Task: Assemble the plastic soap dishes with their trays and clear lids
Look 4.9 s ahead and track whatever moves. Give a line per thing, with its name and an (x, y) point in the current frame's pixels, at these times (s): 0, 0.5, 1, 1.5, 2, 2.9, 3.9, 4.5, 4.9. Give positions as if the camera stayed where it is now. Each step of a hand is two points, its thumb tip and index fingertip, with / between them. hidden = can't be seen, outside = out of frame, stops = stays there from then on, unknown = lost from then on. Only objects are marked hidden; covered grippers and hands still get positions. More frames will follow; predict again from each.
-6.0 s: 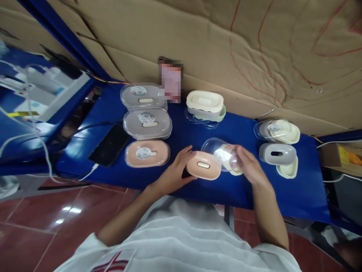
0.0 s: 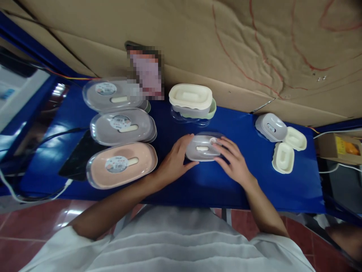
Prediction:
grey soap dish: (204, 148) (202, 148) (203, 149) (161, 144) (100, 88) (97, 86) stops
clear lid with sticker: (205, 145) (203, 147) (204, 146) (162, 137) (98, 80) (95, 77) stops
cream soap tray: (191, 96) (191, 96) (191, 96) (191, 96) (191, 96) (204, 139) (197, 164) stops
grey soap dish: (191, 110) (191, 110) (191, 110) (191, 110) (191, 110) (191, 110) (196, 164) stops
green soap dish: (205, 112) (205, 112) (205, 112) (205, 112) (205, 112) (205, 112) (205, 112) (212, 112) (233, 123)
left hand: (197, 162)/(194, 136) (197, 162)/(196, 136) (199, 162)/(198, 136) (158, 166)/(128, 125) (95, 105)/(68, 62) (186, 179)/(193, 171) (185, 176)/(194, 166) (186, 175)/(192, 166) (187, 175)/(191, 167)
right hand: (216, 158)/(211, 144) (209, 161)/(201, 153) (210, 160)/(202, 151) (238, 160)/(239, 144) (218, 155)/(214, 145) (215, 158)/(212, 152) (207, 181)/(200, 174) (218, 126)/(217, 119) (195, 127)/(194, 108)

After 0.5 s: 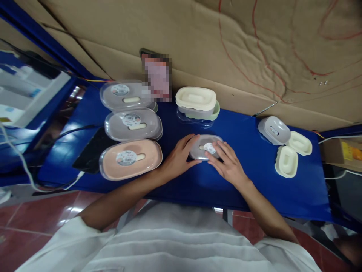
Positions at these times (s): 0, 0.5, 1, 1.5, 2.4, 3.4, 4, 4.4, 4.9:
grey soap dish: (205, 148) (206, 149) (169, 139) (117, 89) (114, 87) stops
clear lid with sticker: (206, 147) (207, 146) (170, 131) (116, 82) (113, 79) stops
cream soap tray: (196, 98) (196, 98) (196, 98) (196, 98) (208, 139) (200, 163) (199, 162) (199, 162) (196, 160)
grey soap dish: (195, 111) (195, 111) (195, 111) (195, 111) (195, 111) (199, 163) stops
green soap dish: (210, 113) (210, 113) (210, 113) (210, 113) (210, 113) (210, 113) (216, 113) (236, 125) (236, 125)
clear lid with sticker: (195, 120) (195, 120) (195, 120) (195, 120) (195, 120) (195, 120) (195, 120) (193, 114) (199, 160)
left hand: (200, 161)/(200, 136) (202, 162)/(202, 136) (165, 160)/(142, 121) (111, 104)/(92, 67) (189, 176)/(196, 168) (188, 174)/(197, 165) (189, 173)/(195, 165) (190, 174)/(194, 166) (190, 173)/(187, 150)
right hand: (212, 161)/(204, 152) (212, 160)/(206, 150) (240, 160)/(241, 144) (221, 156)/(217, 145) (218, 158)/(215, 151) (209, 180)/(202, 173) (222, 127)/(220, 121) (199, 128)/(199, 109) (208, 176)/(206, 163)

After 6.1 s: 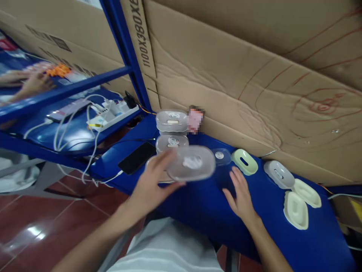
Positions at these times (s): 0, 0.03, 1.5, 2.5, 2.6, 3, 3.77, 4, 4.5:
grey soap dish: (191, 164) (182, 155) (170, 137) stops
green soap dish: (244, 162) (244, 162) (240, 162) (245, 165) (245, 165) (238, 167) (228, 172) (227, 171) (230, 171)
clear lid with sticker: (192, 162) (183, 152) (171, 134) stops
clear lid with sticker: (220, 156) (220, 156) (225, 169) (230, 145) (230, 145) (230, 145) (230, 145) (230, 145) (222, 148)
cream soap tray: (296, 210) (296, 210) (296, 210) (245, 193) (229, 191) (226, 181) (227, 177) (227, 176) (227, 173)
left hand: (182, 180)/(176, 152) (178, 173)/(170, 146) (214, 180)/(220, 177) (222, 197)/(236, 191) (222, 202)/(236, 195) (221, 189)/(228, 173) (221, 186)/(226, 176) (220, 185)/(224, 176) (212, 166)/(221, 157)
right hand: (224, 188)/(229, 173) (223, 183)/(227, 168) (243, 176)/(241, 167) (245, 205)/(240, 208) (240, 199)/(235, 201) (241, 182)/(237, 176) (228, 188)/(223, 183) (229, 189)/(223, 181) (231, 187)/(229, 184)

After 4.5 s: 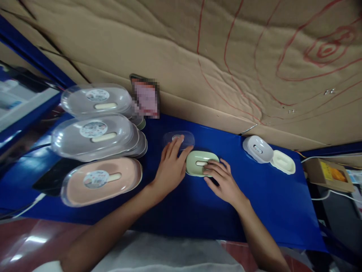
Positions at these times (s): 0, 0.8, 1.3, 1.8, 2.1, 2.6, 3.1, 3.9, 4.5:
green soap dish: (202, 163) (205, 162) (203, 160) (207, 134) stops
clear lid with sticker: (178, 141) (205, 158) (204, 158) (207, 131) stops
grey soap dish: (258, 149) (258, 149) (258, 149) (254, 149) (226, 157) (199, 153) (196, 153) (210, 154) (204, 158)
clear lid with sticker: hidden hidden hidden hidden (221, 167) (209, 176) stops
cream soap tray: (283, 162) (283, 162) (283, 162) (283, 162) (283, 162) (283, 162) (236, 161) (223, 161) (204, 159)
left hand: (182, 159)/(191, 146) (201, 176)/(209, 166) (199, 173)/(208, 166) (196, 169)/(203, 158) (200, 171)/(207, 154) (190, 163)/(195, 155) (191, 164)/(193, 155) (202, 176)/(206, 167) (196, 171)/(200, 166)
right hand: (206, 178)/(203, 175) (209, 176)/(211, 156) (208, 176)/(210, 156) (246, 158)/(248, 150) (225, 170)/(221, 158) (242, 165)/(250, 149) (224, 171)/(219, 164) (221, 169)/(233, 150) (214, 172)/(211, 158)

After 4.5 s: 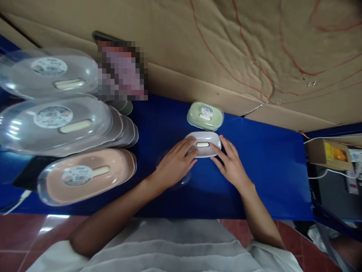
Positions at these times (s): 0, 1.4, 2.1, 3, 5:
grey soap dish: (203, 144) (202, 141) (202, 150) (201, 167) (201, 167)
clear lid with sticker: (174, 171) (204, 139) (204, 147) (201, 165) (201, 165)
left hand: (195, 158)/(199, 152) (194, 155)/(200, 143) (197, 156)/(201, 142) (198, 154)/(206, 141) (325, 164)/(319, 104)
right hand: (214, 158)/(210, 144) (215, 154)/(213, 140) (209, 156)/(210, 140) (210, 154)/(212, 139) (314, 88)/(255, 26)

